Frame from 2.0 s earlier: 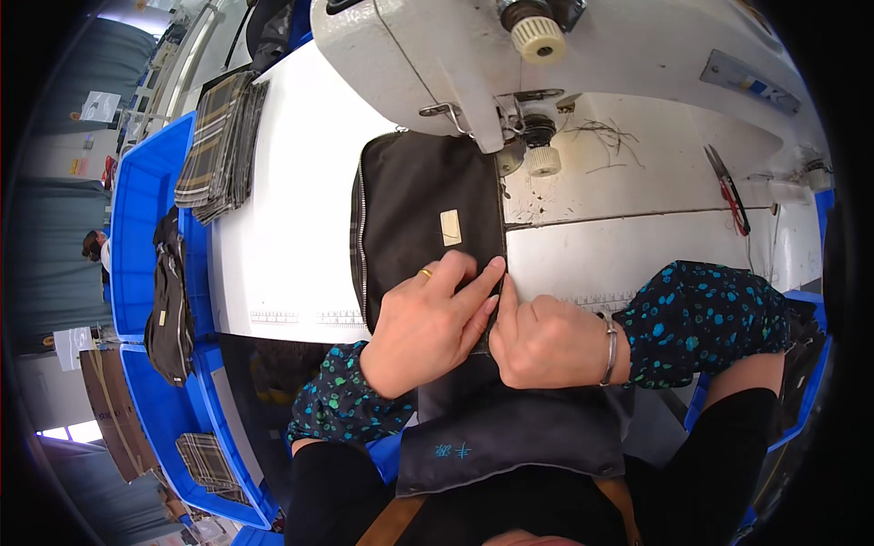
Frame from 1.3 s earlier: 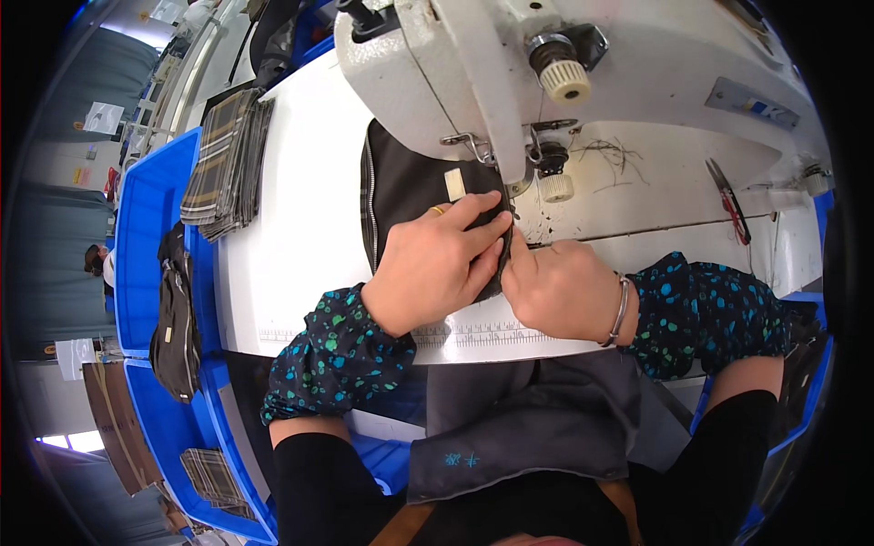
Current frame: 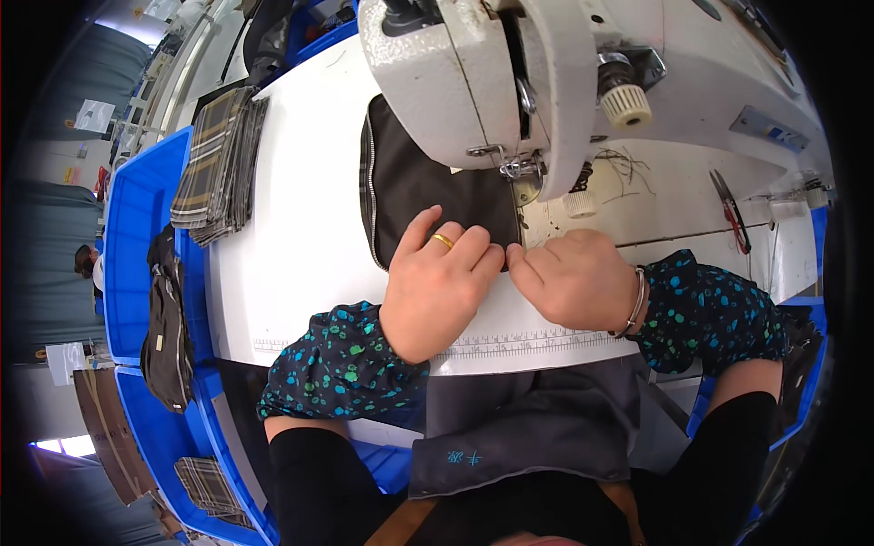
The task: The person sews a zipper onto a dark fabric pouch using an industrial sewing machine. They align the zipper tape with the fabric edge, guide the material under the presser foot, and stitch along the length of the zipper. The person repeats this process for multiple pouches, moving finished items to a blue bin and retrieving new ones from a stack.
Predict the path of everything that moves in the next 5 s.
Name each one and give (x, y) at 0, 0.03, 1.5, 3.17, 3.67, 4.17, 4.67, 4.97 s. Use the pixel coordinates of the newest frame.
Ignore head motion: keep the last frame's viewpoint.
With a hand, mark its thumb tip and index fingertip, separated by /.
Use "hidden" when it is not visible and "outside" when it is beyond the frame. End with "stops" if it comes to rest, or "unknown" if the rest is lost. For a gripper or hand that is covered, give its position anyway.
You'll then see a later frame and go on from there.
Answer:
dark zippered pouch with metal label: (430, 188) (430, 188) (380, 172) hidden hidden hidden hidden hidden
plaid fabric panel: (209, 158) (209, 158) (209, 158) (209, 158) (224, 148) (351, 229) (402, 234) (402, 234)
dark pouch piece with zipper and label: (167, 322) (167, 322) (167, 322) (167, 322) (167, 322) (167, 322) (170, 339) (165, 352)
left hand: (477, 269)/(493, 251) (477, 269)/(494, 252) (444, 235)/(460, 196) (347, 259)/(344, 239) (219, 187)/(214, 191) (420, 237)/(423, 232) (183, 266)/(172, 275) (134, 299)/(138, 309)
right hand: (530, 270)/(526, 259) (530, 271)/(527, 260) (503, 238)/(520, 236) (571, 306)/(541, 303) (522, 319)/(496, 325) (496, 341)/(458, 309) (497, 306)/(486, 263) (499, 284)/(491, 248)

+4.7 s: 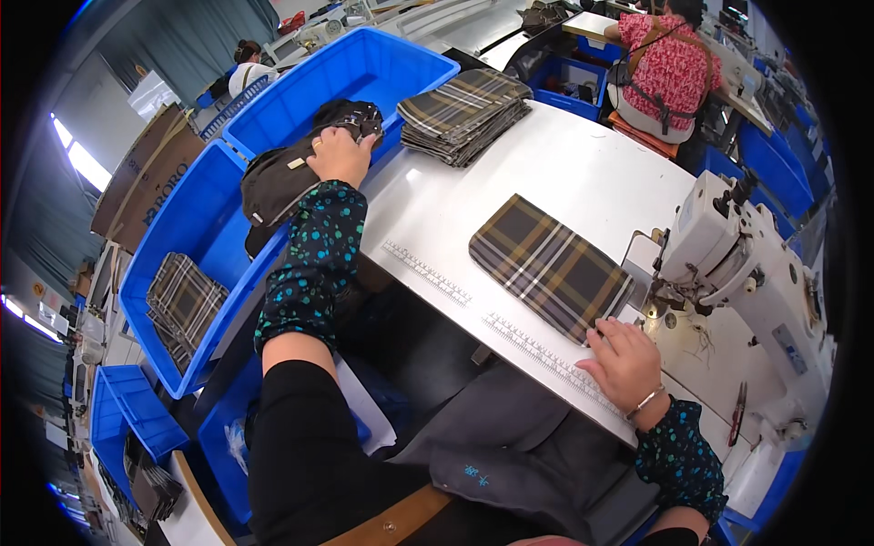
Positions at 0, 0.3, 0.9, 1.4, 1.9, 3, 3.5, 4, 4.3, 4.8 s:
plaid fabric panel: (550, 266) (550, 266) (550, 266) (550, 266) (550, 266) (540, 374) (541, 376) (541, 374) stops
dark pouch piece with zipper and label: (298, 171) (286, 174) (475, 400) (522, 414) (578, 281) (584, 312) (584, 316) (583, 315) (586, 316) (582, 307)
left hand: (372, 140)/(354, 136) (316, 115)/(307, 124) (465, 402)/(498, 357) (437, 384)/(490, 330) (482, 265)/(508, 236) (623, 299)/(624, 292) (622, 296)/(621, 287) (623, 292)/(619, 283) (626, 290)/(624, 280) (630, 288)/(632, 273)
right hand: (579, 367)/(597, 335) (590, 354)/(605, 329) (540, 416)/(550, 382) (606, 461)/(615, 451) (620, 345)/(619, 334) (614, 359)/(621, 342) (613, 359)/(621, 343) (616, 355)/(623, 340) (617, 356)/(623, 338) (623, 351)/(629, 332)

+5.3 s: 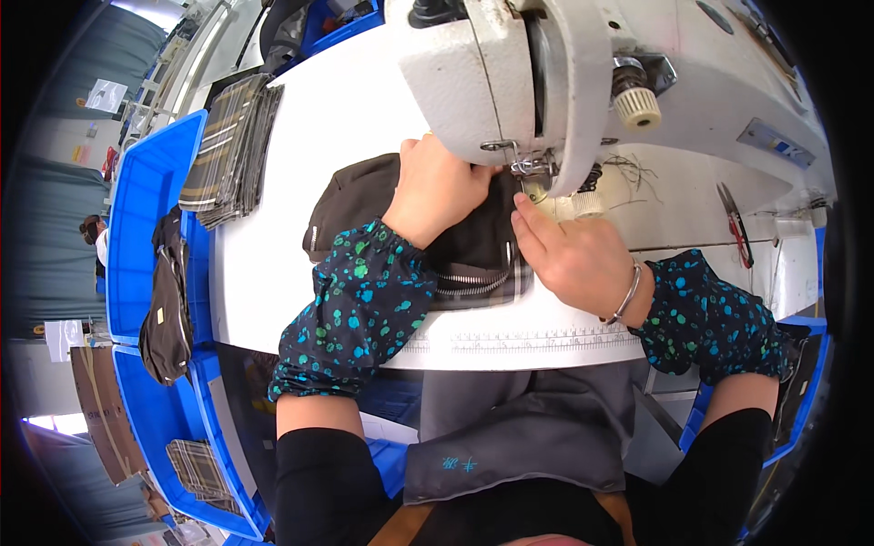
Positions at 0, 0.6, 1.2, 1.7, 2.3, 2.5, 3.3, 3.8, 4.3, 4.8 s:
plaid fabric panel: (478, 300) (360, 280) (362, 286) (363, 258) (366, 254) (371, 254) (368, 239) (370, 240) (367, 248) (411, 270)
dark pouch piece with zipper and label: (444, 246) (418, 215) (417, 219) (408, 189) (403, 189) (402, 188) (390, 180) (389, 181) (388, 187) (375, 214)
left hand: (490, 167)/(483, 154) (495, 284)/(509, 240) (510, 269)/(521, 249) (506, 229)/(514, 212) (491, 240)/(508, 215) (491, 244)/(513, 219) (489, 219)/(508, 196) (486, 227)/(508, 198) (493, 222)/(508, 200) (485, 215)/(502, 188)
right hand: (538, 247)/(528, 218) (544, 286)/(534, 259) (541, 307)/(528, 280) (536, 277)/(525, 246) (533, 281)/(522, 254) (530, 284)/(521, 257) (529, 256)/(524, 236) stops

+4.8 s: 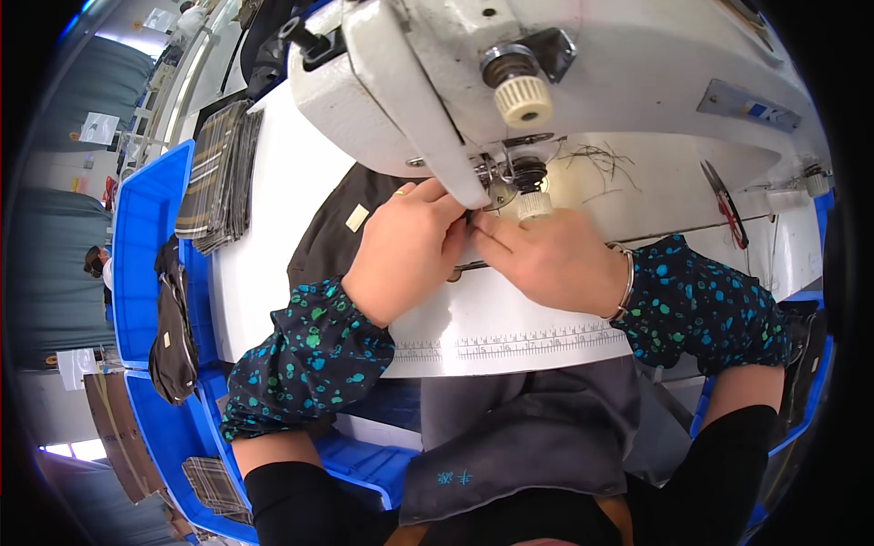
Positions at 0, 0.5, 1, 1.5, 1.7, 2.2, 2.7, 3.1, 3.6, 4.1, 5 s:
plaid fabric panel: (382, 284) (426, 302) (471, 320) (484, 315) (457, 252) (456, 207) (435, 193) hidden hidden hidden hidden
dark pouch piece with zipper and label: (348, 232) (361, 221) (416, 319) (419, 307) (418, 307) (442, 329) (444, 326) (448, 302) (412, 285) (405, 300) (386, 298)
left hand: (457, 221)/(471, 193) (472, 248)/(476, 206) (469, 230)/(471, 198) (434, 212)/(430, 199) (412, 218)/(415, 203) (461, 270)/(485, 240) (463, 255)/(486, 224) (434, 242)/(470, 213) (394, 227)/(426, 201) (389, 226)/(417, 202) (384, 212)/(400, 186)
right hand: (504, 253)/(499, 242) (507, 259)/(506, 249) (509, 245)/(514, 237) (503, 258)/(503, 246) (508, 279)/(504, 267) (526, 305)/(528, 288) (527, 293)/(523, 266) (562, 418)/(592, 416) (634, 250)/(633, 257) (637, 277)/(637, 279) (647, 370)/(654, 372)

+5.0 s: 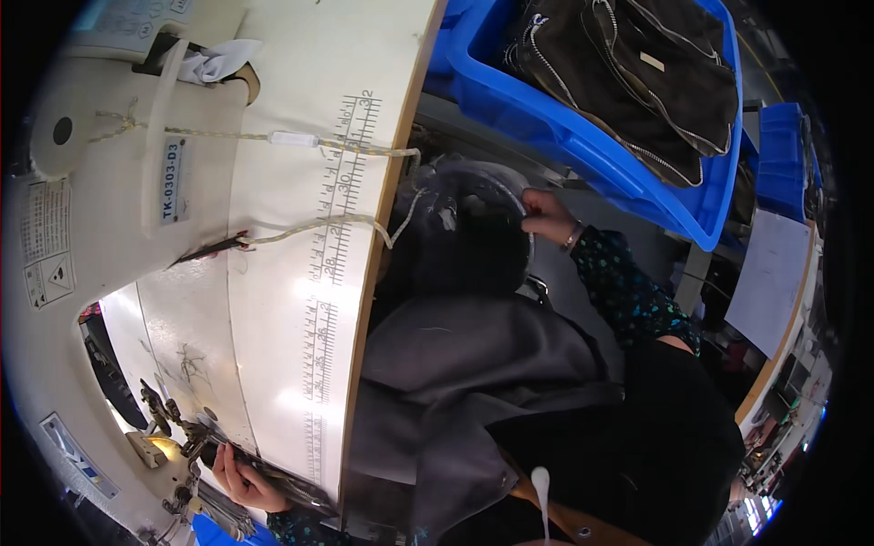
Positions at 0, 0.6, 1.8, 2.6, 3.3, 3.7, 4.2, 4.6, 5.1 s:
plaid fabric panel: hidden hidden hidden (218, 423) (257, 459) (240, 448) (238, 443) (229, 439) (204, 441)
dark pouch piece with zipper and label: (291, 485) (292, 484) hidden (296, 466) (286, 490) (260, 489) (263, 486) (255, 480) (235, 468)
left hand: (234, 464)/(222, 445) (233, 464)/(222, 445) (253, 458)/(240, 440) (246, 432)/(233, 429) (241, 468)/(226, 467) (287, 455)/(264, 443) (295, 459)/(269, 443) (280, 449)/(255, 435) (247, 432)/(231, 420)
right hand: (521, 225)/(529, 216) (519, 230)/(530, 220) (427, 178)/(434, 173) (304, 419)/(282, 425) (306, 443)/(289, 441) (302, 453)/(290, 450) (327, 454)/(308, 449) (312, 446)/(295, 442) (284, 431)/(268, 424)

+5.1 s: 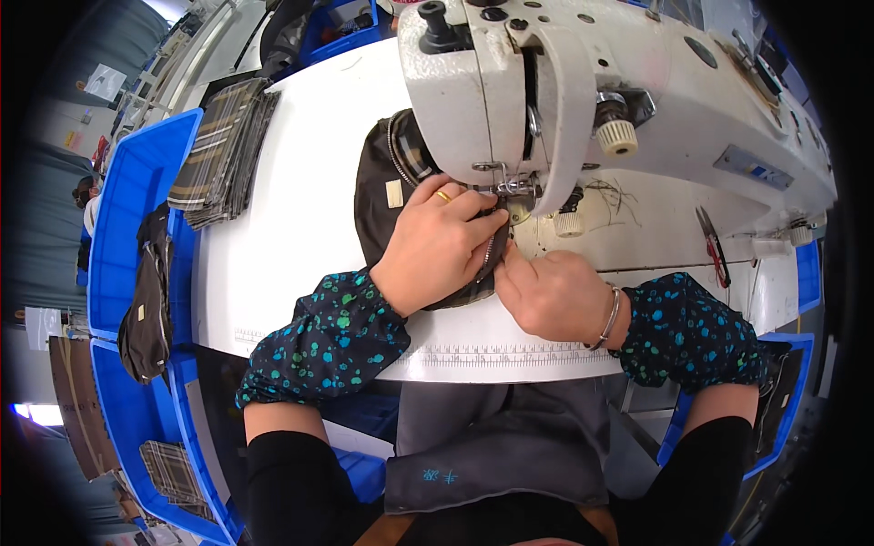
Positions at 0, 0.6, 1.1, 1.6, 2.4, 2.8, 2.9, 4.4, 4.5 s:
plaid fabric panel: (426, 164) (472, 214) (443, 268) (480, 203) (476, 211) (478, 211) (479, 209) (479, 195) (478, 190)
dark pouch piece with zipper and label: (385, 212) (371, 206) (423, 204) (394, 192) (409, 210) (416, 213) (417, 211) (409, 170) (408, 170)
left hand: (486, 239)/(500, 217) (465, 242)/(459, 233) (423, 185)/(432, 190) (478, 261)/(505, 233) (468, 293)/(490, 266) (474, 302)/(497, 273) (472, 300)/(497, 273) (470, 248)/(493, 228) (469, 247)/(495, 226)
right hand: (512, 290)/(513, 269) (510, 263)/(506, 255) (517, 282)/(513, 275) (532, 273)/(526, 265) (521, 321)/(514, 295) (520, 336)/(513, 305) (519, 336)/(510, 303) (514, 284)/(499, 256) (514, 283)/(499, 255)

